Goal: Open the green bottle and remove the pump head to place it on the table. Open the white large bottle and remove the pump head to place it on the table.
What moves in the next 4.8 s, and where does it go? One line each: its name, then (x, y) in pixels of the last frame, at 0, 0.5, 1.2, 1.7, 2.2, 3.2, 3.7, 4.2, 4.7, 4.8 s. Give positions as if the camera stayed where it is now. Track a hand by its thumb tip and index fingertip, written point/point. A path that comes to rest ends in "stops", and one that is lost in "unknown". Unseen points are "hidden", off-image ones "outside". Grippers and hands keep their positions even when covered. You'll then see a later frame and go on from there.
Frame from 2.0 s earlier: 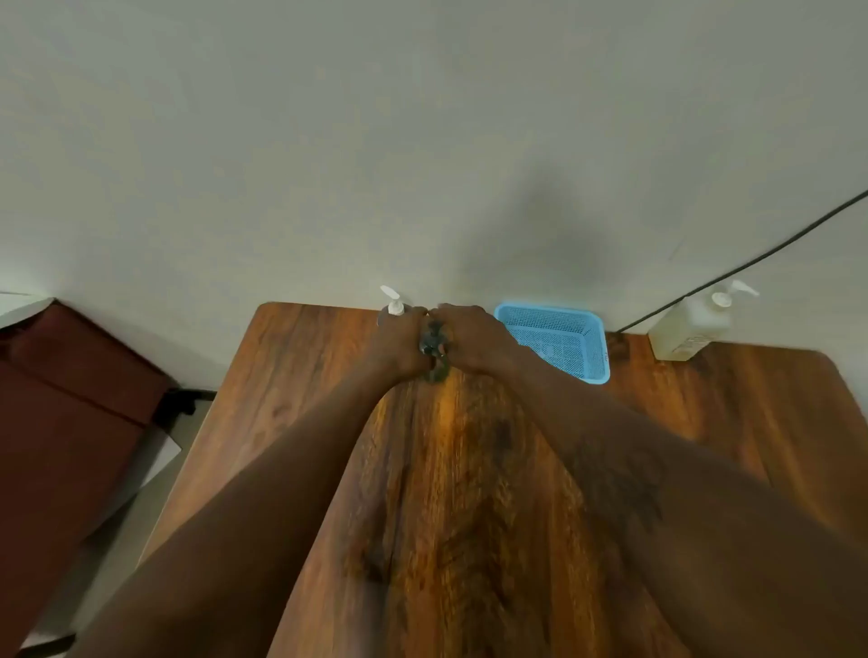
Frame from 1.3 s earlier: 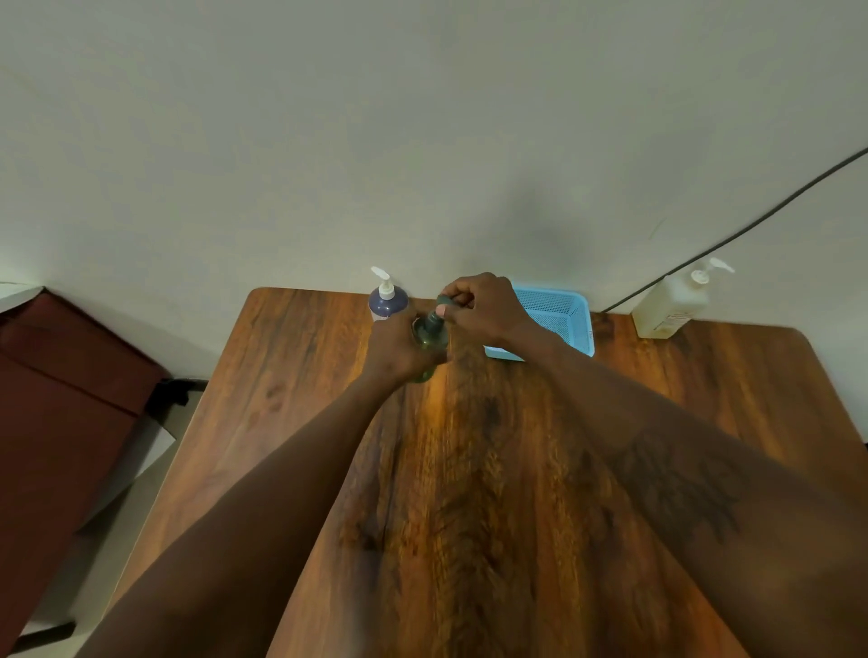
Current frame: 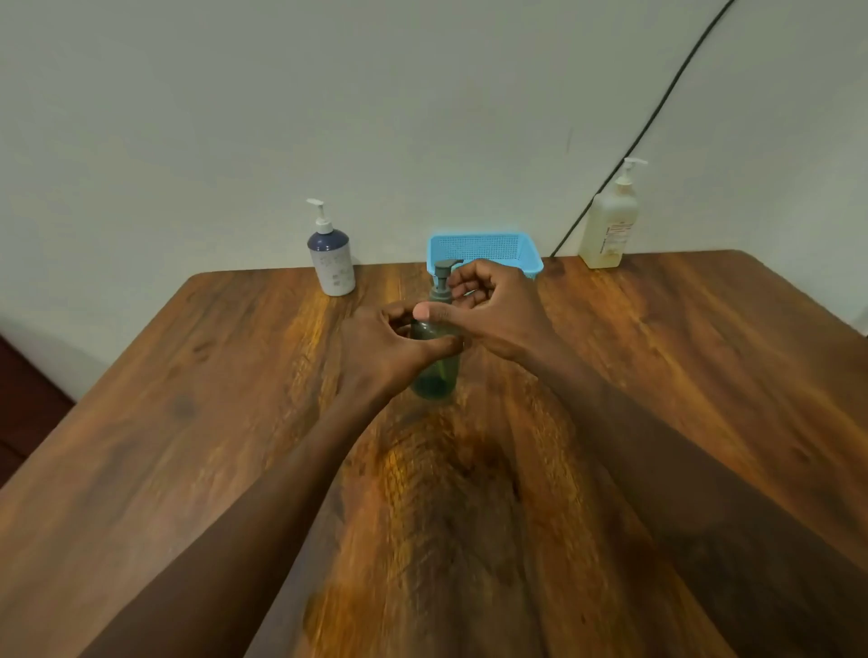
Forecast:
green translucent bottle: (435, 362) (464, 401) (451, 423) (428, 434) (397, 433) (402, 431) (414, 434) stops
green pump head with yellow tube: (441, 289) (473, 311) (465, 332) (478, 313) (497, 319) (460, 420) (464, 426) stops
left hand: (462, 334)/(437, 305) (494, 377)/(466, 337) (482, 407)/(461, 366) (456, 421)/(429, 366) (421, 420)/(390, 373) (432, 438)/(384, 360) (484, 336)/(446, 276) (607, 243)/(578, 203) (624, 227)/(593, 188) (622, 227)/(595, 191)
right hand: (421, 306)/(445, 284) (448, 337)/(471, 301) (425, 359)/(469, 303) (466, 334)/(489, 273) (495, 332)/(520, 293) (450, 425)/(472, 424) (487, 350)/(510, 343) (604, 235)/(625, 241) (616, 243)/(646, 217) (612, 246)/(636, 216)

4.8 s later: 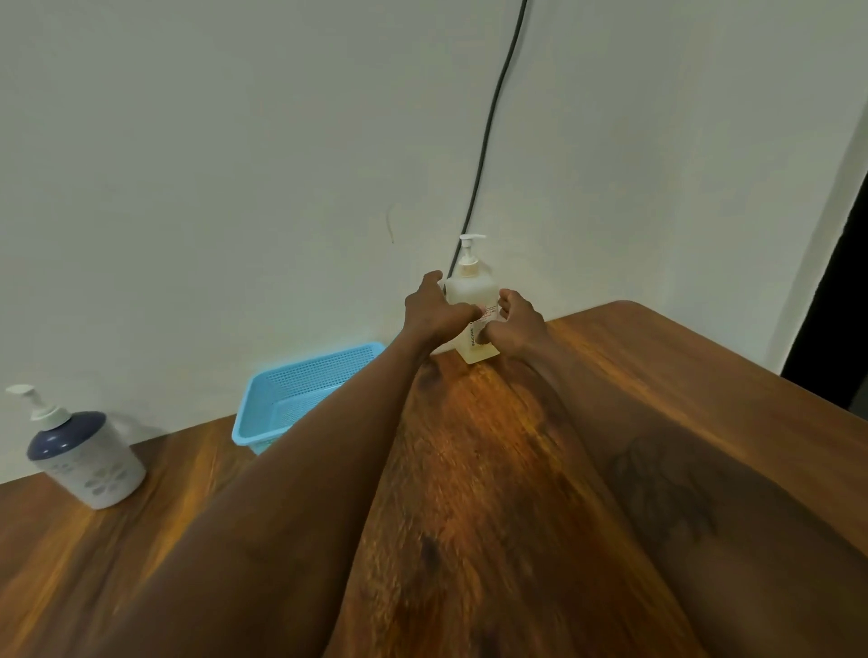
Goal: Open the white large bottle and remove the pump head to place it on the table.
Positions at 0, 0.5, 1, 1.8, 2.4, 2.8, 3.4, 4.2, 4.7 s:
large white bottle: (473, 313) (476, 326) (470, 391) outside outside outside outside outside outside
white pump head with tube: (468, 259) (472, 271) (465, 318) outside hidden outside outside outside (93, 626)
left hand: (480, 314)/(441, 277) (484, 335)/(463, 305) (479, 382)/(451, 339) outside/(454, 606) outside outside outside/(469, 640) outside/(481, 562) (229, 551)/(225, 430)
right hand: (478, 337)/(498, 294) (465, 340)/(501, 299) (449, 392)/(495, 349) outside/(443, 644) outside outside outside/(449, 656) outside/(462, 643) outside/(495, 623)

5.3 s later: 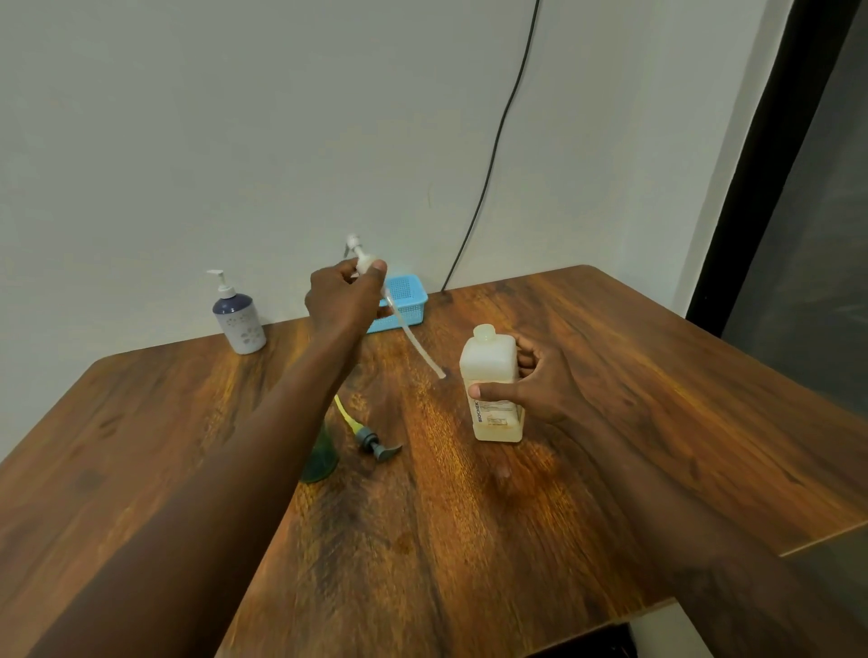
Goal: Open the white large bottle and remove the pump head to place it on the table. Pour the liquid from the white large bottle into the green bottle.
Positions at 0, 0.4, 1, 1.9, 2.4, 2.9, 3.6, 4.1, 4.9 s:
green translucent bottle: (320, 454) (320, 454) (320, 454) (265, 476) (296, 433) (320, 421) (286, 429) (296, 425) (300, 434)
large white bottle: (492, 387) (486, 381) (492, 380) (492, 382) (487, 383) (442, 348) (422, 352) stops
white pump head with tube: (369, 267) (429, 386) (434, 394) (418, 396) stops
left hand: (383, 274)/(378, 282) (440, 389)/(426, 385) (439, 373)/(422, 373) (342, 443)/(296, 397) (380, 404)/(327, 354) (416, 407)/(371, 344) (398, 412)/(355, 350) (395, 413)/(350, 349) (399, 416)/(356, 355)
right hand: (477, 394)/(491, 345) (475, 388)/(486, 339) (486, 384)/(497, 313) (471, 381)/(500, 324) (464, 390)/(489, 336) (422, 379)/(441, 315) (406, 378)/(418, 321) (406, 377)/(410, 317) (403, 378)/(407, 321)

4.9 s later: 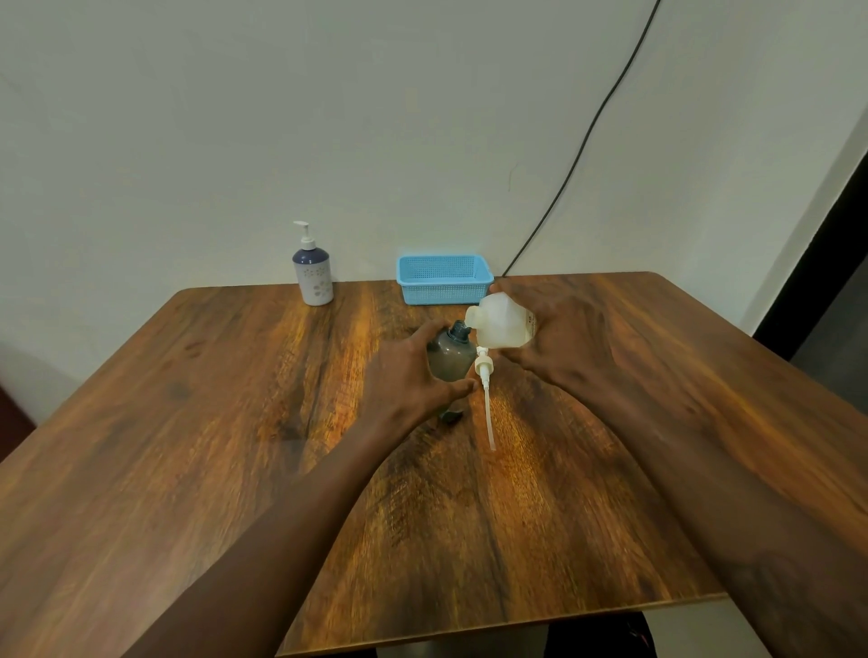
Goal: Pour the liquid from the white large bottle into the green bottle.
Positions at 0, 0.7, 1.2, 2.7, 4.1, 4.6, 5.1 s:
right hand: (489, 342)/(497, 291) (498, 337)/(502, 288) (500, 333)/(505, 288) (505, 335)/(514, 285) stops

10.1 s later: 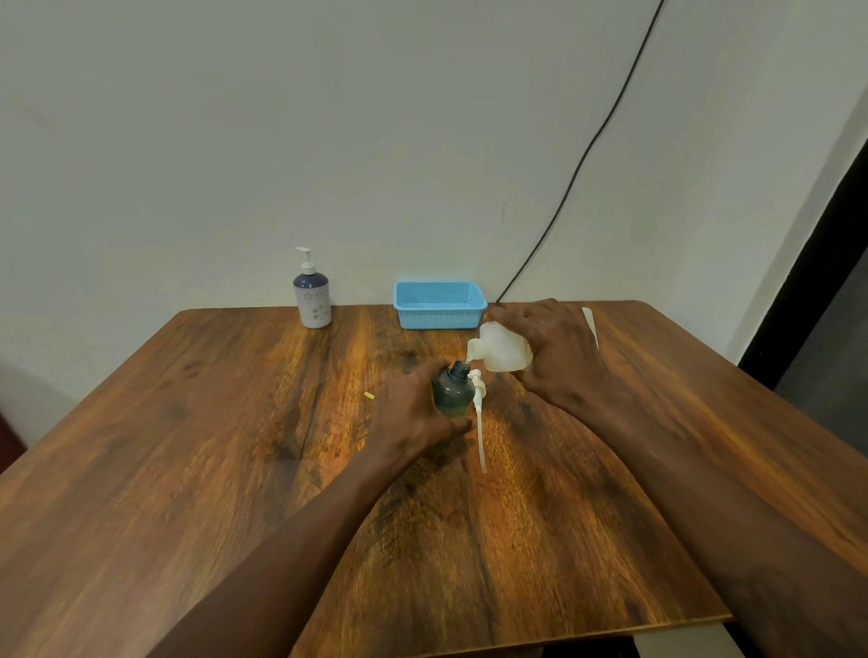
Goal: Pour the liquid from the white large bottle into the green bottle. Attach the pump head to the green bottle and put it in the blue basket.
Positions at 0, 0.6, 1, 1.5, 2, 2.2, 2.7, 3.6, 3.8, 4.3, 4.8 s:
green translucent bottle: (452, 392) (453, 392) (456, 392) (453, 400) (457, 397) (440, 389) (348, 401) (343, 396) (352, 396) (382, 389) (401, 385)
green pump head with yellow tube: (369, 396) (369, 396) (369, 396) (369, 396) (369, 396) (369, 396) (412, 415) (413, 323) (408, 328) (382, 332) (391, 318)
large white bottle: (507, 347) (508, 347) (509, 348) (526, 368) (539, 379) stops
left hand: (477, 418)/(449, 356) (479, 418)/(450, 355) (480, 419)/(449, 355) (482, 413)/(449, 356) (486, 409)/(451, 354) (470, 403)/(434, 348) (383, 409)/(348, 359) (369, 412)/(340, 361) (377, 413)/(353, 360) (408, 405)/(384, 349) (432, 386)/(395, 339)
right hand: (505, 369)/(495, 312) (506, 370)/(496, 312) (499, 370)/(497, 315) (499, 377)/(529, 324) (521, 382)/(555, 333) (504, 364)/(545, 305) (423, 412)/(414, 389) (430, 321)/(433, 320) (422, 328)/(426, 326) (405, 354)/(394, 329) (384, 343)/(418, 334)

